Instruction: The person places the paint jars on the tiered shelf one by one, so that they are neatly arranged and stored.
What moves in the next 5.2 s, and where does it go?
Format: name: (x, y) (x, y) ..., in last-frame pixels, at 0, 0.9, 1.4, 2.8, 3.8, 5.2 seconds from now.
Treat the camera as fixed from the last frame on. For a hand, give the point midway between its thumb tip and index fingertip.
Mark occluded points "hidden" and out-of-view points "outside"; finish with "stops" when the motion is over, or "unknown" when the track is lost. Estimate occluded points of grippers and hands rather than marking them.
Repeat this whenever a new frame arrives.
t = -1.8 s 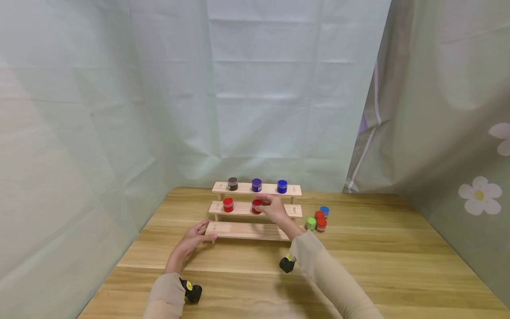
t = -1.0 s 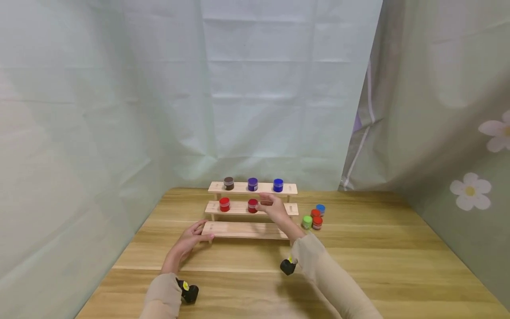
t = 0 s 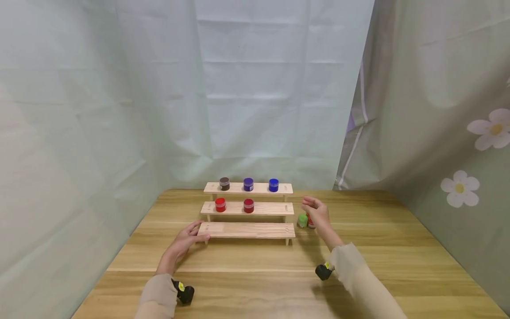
orange-red paint jar: (313, 221) (313, 220) (313, 221) (316, 215) (288, 199) (274, 206)
right hand: (294, 202) (307, 218) (307, 219) (307, 215) (279, 198) (266, 205)

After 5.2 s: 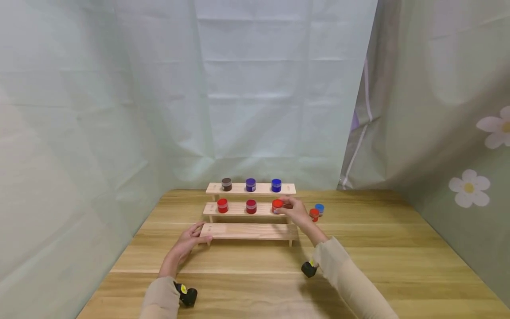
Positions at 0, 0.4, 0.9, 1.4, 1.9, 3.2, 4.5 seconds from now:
lime green paint jar: (306, 221) (306, 221) (306, 221) (306, 221) (306, 221) (305, 221) (306, 199)
right hand: (269, 205) (271, 201) (290, 196) (303, 201) (302, 209) (296, 220) (295, 197)

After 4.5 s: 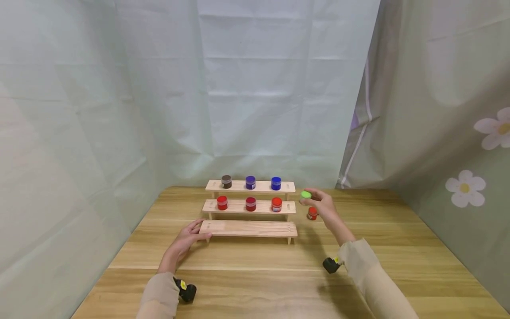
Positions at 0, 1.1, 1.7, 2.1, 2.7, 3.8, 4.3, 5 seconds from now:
lime green paint jar: (305, 198) (250, 213) (236, 223) (227, 224) (221, 225) stops
right hand: (294, 195) (239, 212) (224, 221) (215, 222) (208, 225) (242, 225) (272, 219) (308, 211)

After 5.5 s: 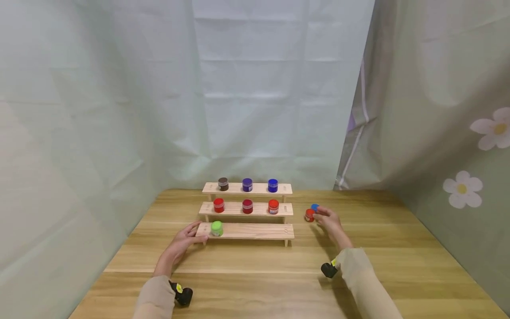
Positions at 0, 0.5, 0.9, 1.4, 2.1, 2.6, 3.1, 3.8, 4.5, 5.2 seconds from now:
orange paint jar: (309, 214) (309, 215) (309, 215) (309, 214) (309, 209) (301, 197) (281, 196) (257, 218) (246, 226) (245, 228)
right hand: (307, 213) (303, 212) (302, 214) (301, 214) (301, 207) (291, 195) (271, 194) (247, 216) (236, 225) (235, 227)

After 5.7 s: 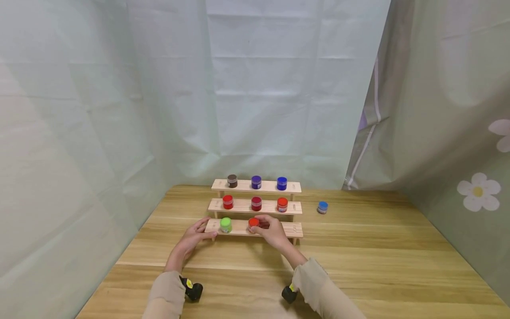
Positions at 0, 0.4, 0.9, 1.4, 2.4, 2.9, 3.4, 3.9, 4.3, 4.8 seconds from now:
light blue paint jar: (322, 207) (322, 207) (322, 207) (322, 207) (322, 207) (323, 207) (322, 206) (322, 206) (320, 207) (316, 198)
right hand: (244, 224) (245, 223) (254, 213) (280, 196) (322, 205) (320, 207) (315, 206) (315, 208) (313, 207) (308, 198)

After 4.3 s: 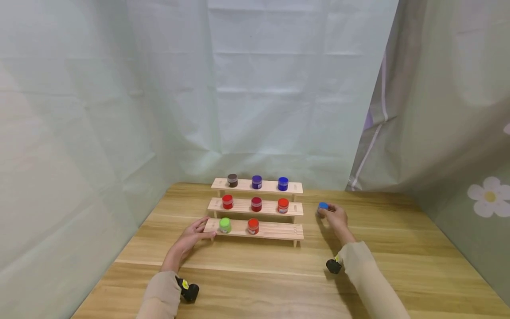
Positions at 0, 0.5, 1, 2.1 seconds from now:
light blue paint jar: (322, 209) (317, 201) (295, 204) (276, 226)
right hand: (315, 208) (310, 199) (286, 203) (269, 226)

